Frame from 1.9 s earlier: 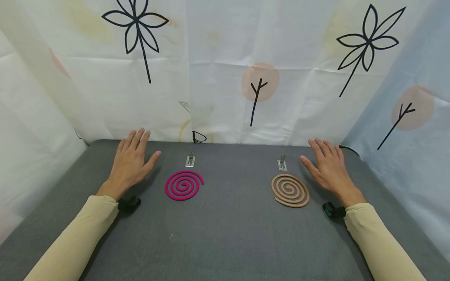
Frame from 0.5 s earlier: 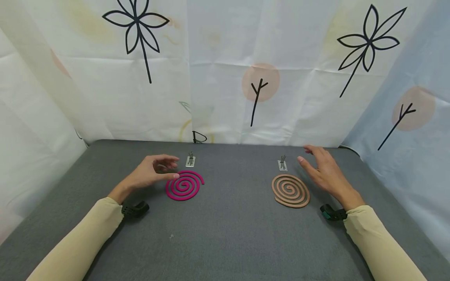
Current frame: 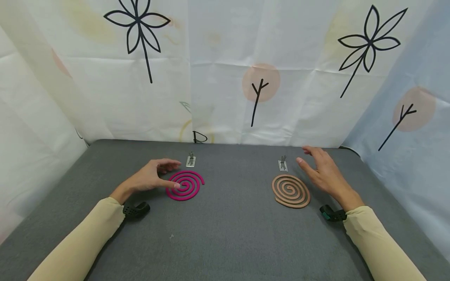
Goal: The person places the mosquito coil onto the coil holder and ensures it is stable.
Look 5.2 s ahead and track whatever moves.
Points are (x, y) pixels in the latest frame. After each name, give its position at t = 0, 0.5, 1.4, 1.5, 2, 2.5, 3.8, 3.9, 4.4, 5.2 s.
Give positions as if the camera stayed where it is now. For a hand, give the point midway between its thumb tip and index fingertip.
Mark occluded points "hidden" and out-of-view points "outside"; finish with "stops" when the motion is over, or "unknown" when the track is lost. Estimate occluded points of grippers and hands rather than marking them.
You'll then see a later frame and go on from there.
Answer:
left hand: (178, 175) (178, 180) stops
right hand: (301, 154) (294, 155) (233, 164) (225, 166) (204, 174) (194, 178) (189, 185) stops

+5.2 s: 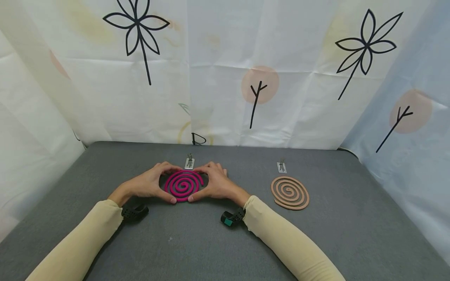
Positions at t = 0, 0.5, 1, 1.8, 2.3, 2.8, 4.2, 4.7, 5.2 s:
pink spiral mosquito coil: (183, 185) (182, 183) (182, 180) (186, 169) (188, 162) (188, 160) (190, 153) stops
left hand: (178, 185) (177, 183) (177, 180) (180, 169) (182, 162) (183, 161) (184, 154) stops
right hand: (188, 185) (188, 184) (189, 181) (191, 170) (192, 163) (193, 161) (195, 155) stops

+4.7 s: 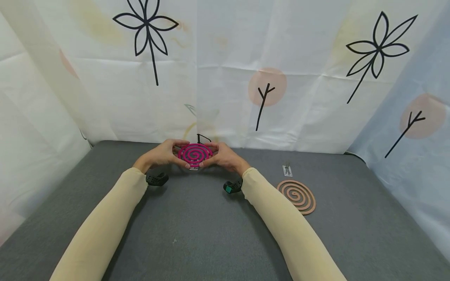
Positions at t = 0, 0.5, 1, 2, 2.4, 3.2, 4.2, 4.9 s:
left hand: (188, 154) (187, 154) (188, 154) (188, 157) (187, 156) (192, 148) (236, 177) (255, 185)
right hand: (200, 155) (199, 154) (200, 155) (200, 156) (204, 155) (228, 154) (292, 170) (315, 180)

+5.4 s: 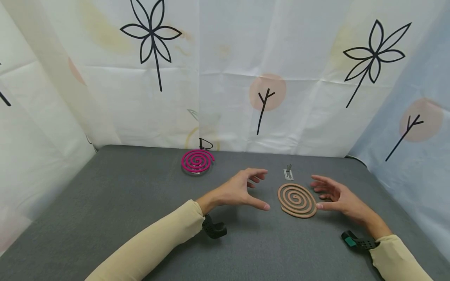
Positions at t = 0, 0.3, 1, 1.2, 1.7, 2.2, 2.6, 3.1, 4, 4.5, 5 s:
left hand: (268, 189) (273, 190) (279, 191) (280, 192) (281, 196) (283, 198) (285, 198) (286, 198) (288, 200) (289, 199) (288, 188)
right hand: (313, 190) (313, 195) (309, 199) (309, 200) (309, 200) (307, 201) (307, 201) (308, 201) (306, 203) (306, 201) (306, 199)

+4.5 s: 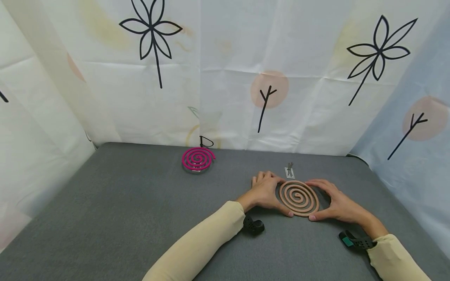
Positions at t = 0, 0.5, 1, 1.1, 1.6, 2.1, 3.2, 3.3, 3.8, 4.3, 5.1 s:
tan spiral mosquito coil: (299, 198) (299, 196) (299, 194) (299, 193) (299, 193) (298, 193) (296, 181) (295, 179) (295, 168) (295, 162) (293, 161)
left hand: (290, 198) (289, 187) (286, 183) (286, 183) (285, 183) (284, 183) (282, 173) (281, 172) (281, 161) (282, 155) (278, 157)
right hand: (308, 200) (307, 198) (306, 195) (306, 194) (306, 194) (307, 194) (306, 174) (305, 172) (305, 161) (306, 156) (306, 156)

